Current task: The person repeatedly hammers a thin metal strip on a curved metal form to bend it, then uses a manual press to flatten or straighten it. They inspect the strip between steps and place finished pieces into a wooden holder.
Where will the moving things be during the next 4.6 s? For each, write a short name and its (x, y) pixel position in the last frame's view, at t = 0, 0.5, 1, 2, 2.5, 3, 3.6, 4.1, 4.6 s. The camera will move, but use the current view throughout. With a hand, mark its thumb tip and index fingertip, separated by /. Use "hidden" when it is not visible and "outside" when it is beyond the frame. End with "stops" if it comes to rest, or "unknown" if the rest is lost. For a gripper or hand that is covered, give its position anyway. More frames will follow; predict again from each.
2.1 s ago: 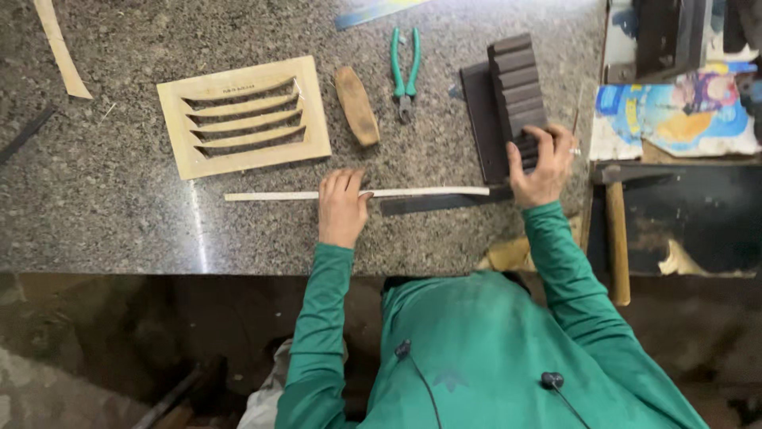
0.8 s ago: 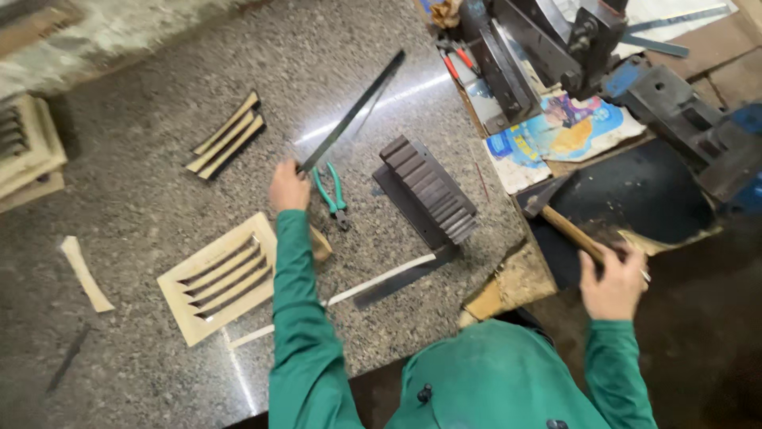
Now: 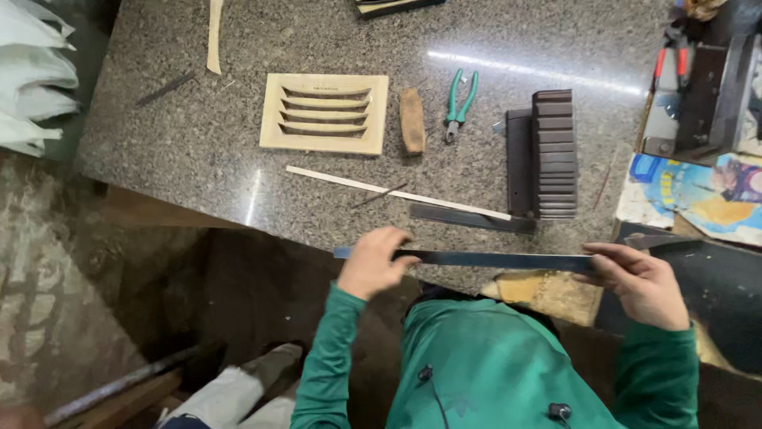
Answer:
long blue steel strip: (470, 259) (518, 333) (574, 331) (538, 332) (542, 302) (554, 235) (553, 231) (549, 231) (591, 261)
wooden-handled hammer: (663, 302) (663, 302) (662, 317) (641, 282) (629, 263) (626, 254) (615, 255) (625, 254) (690, 264)
left hand: (417, 261)/(408, 241) (589, 329)/(603, 303) (572, 287)/(569, 317) (545, 246)/(552, 249) (550, 238)/(557, 243) (554, 236)/(560, 240) (554, 237)/(555, 238) (550, 235)/(553, 236) (606, 250)/(594, 262)
right hand: (602, 260)/(589, 247) (645, 312)/(627, 275) (653, 353)/(668, 318) (639, 310)/(648, 271) (633, 294)/(630, 253) (629, 281)/(623, 244) (616, 277)/(609, 242) (626, 278)/(624, 236) (666, 294)/(665, 267)

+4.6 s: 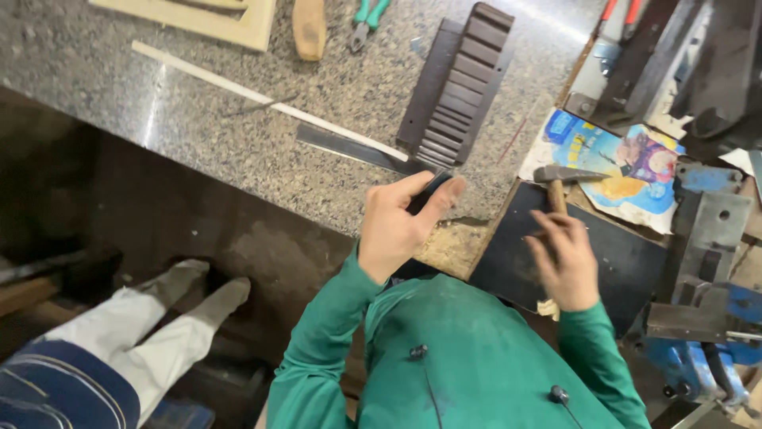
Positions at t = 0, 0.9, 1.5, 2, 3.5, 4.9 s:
long blue steel strip: (426, 194) (275, 262) (342, 286) (413, 239) (438, 159) (359, 272)
wooden-handled hammer: (557, 214) (547, 230) (547, 230) (558, 210) (490, 189) (585, 259)
left hand: (457, 185)/(444, 197) (68, 286)/(109, 274) (414, 293)/(401, 260) (432, 222)/(430, 232) (439, 166)/(451, 168) (461, 203)/(451, 209)
right hand: (531, 243)/(538, 215) (460, 261)/(458, 245) (467, 260)/(457, 272) (526, 226)/(547, 202) (501, 222)/(496, 185) (586, 255)/(595, 238)

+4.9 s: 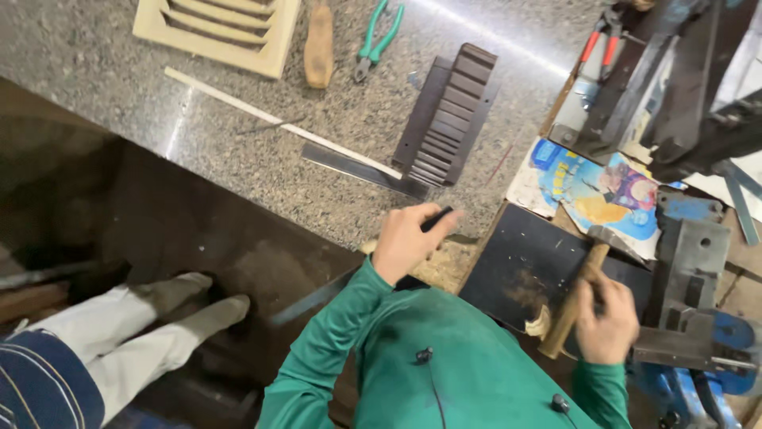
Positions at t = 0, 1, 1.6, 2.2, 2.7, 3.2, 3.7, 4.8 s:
long blue steel strip: (357, 272) (332, 146) (369, 147) (378, 176) (544, 328) (555, 329) (484, 295) (474, 197)
wooden-handled hammer: (581, 290) hidden hidden (606, 297) (606, 297) (606, 297) (622, 285) (639, 309)
curved wooden template piece: hidden outside outside outside (522, 221) (584, 265) (584, 265) (551, 280)
left hand: (459, 215)/(450, 221) outside outside outside (461, 220)/(464, 207) (551, 306)/(553, 286) (506, 296)/(501, 283) (452, 207)/(466, 194)
right hand: (581, 284)/(590, 268) (398, 130)/(387, 132) (417, 145)/(410, 145) (437, 190)/(425, 187) (584, 341)/(573, 324) (620, 347)/(600, 340) (583, 300)/(617, 290) (537, 285)/(572, 275)

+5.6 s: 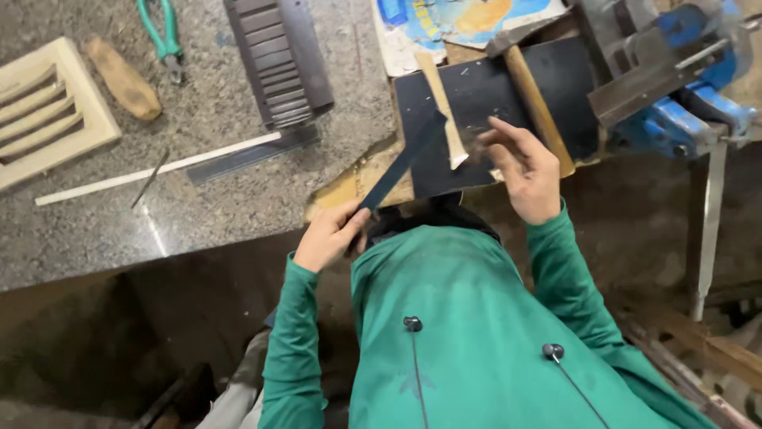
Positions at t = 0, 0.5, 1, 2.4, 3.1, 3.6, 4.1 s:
long blue steel strip: (375, 197) (379, 242) (398, 268) (406, 277) (405, 276) (402, 276) (400, 267)
curved wooden template piece: (443, 110) (443, 110) (443, 110) (451, 126) (451, 124) (449, 128) (450, 131)
left hand: (365, 213)/(371, 220) (421, 232)/(411, 216) (452, 231)/(455, 219) (441, 228)/(444, 210) (440, 226)/(442, 211) (435, 229)/(439, 210) (433, 229)/(439, 201)
right hand: (488, 154)/(488, 128) (500, 182)/(489, 172) (489, 204)/(482, 194) (469, 169)/(461, 161) (462, 181)/(450, 144) (462, 186)/(445, 166) (460, 184)/(445, 166)

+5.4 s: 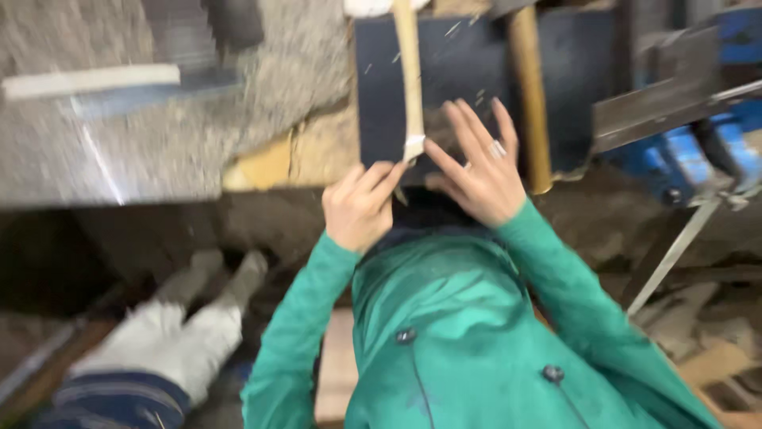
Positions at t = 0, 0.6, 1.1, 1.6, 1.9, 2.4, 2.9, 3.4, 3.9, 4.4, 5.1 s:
long blue steel strip: (402, 169) outside (515, 23) (531, 1) outside outside outside (230, 184) (249, 189) (254, 132) (251, 131)
curved wooden template piece: (411, 74) (411, 74) (411, 74) (411, 74) (411, 74) (411, 74) (411, 74) (411, 74) (411, 74) (355, 106) (352, 126)
left hand: (390, 187)/(409, 162) outside outside outside outside outside outside (382, 161)/(422, 144) (370, 195)/(386, 179) (379, 161)/(386, 151) (384, 164)/(391, 158)
right hand: (442, 181)/(443, 143) (643, 325)/(651, 328) (648, 336)/(669, 339) (657, 343)/(678, 340) (654, 328)/(674, 328) (649, 329)/(666, 326) (627, 312)/(647, 310) (423, 155)/(448, 124) (406, 181)/(407, 123) (416, 171)/(406, 145) (424, 168)/(415, 151)

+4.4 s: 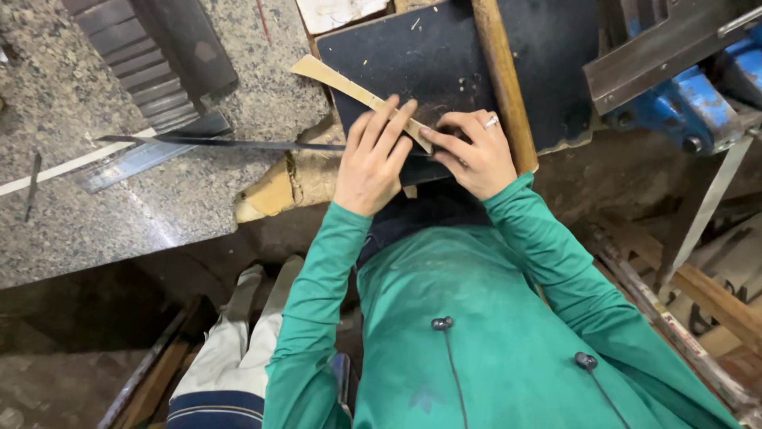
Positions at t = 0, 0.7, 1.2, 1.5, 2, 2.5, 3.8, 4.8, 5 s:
long blue steel strip: (264, 144) (262, 143) (296, 196) (250, 217) outside outside outside outside outside
wooden-handled hammer: (502, 74) (502, 74) (502, 74) (502, 74) (547, 50) (345, 224) (290, 227) (300, 245) (304, 223)
curved wooden template piece: (363, 98) (364, 121) (388, 127) stops
left hand: (398, 153)/(404, 141) (403, 155)/(410, 147) (388, 234)/(369, 217) (386, 259)/(371, 239) (157, 152)/(117, 145) (166, 62)/(122, 26) (174, 52)/outside (171, 55)/(117, 4) (167, 56)/outside
right hand: (437, 156)/(424, 131) (446, 152)/(434, 135) (476, 244)/(464, 245) (490, 235)/(484, 217) (538, 134)/(567, 105) (309, 293)/(343, 264) (270, 284)/(277, 262) (278, 282)/(288, 268) (284, 280)/(295, 258)

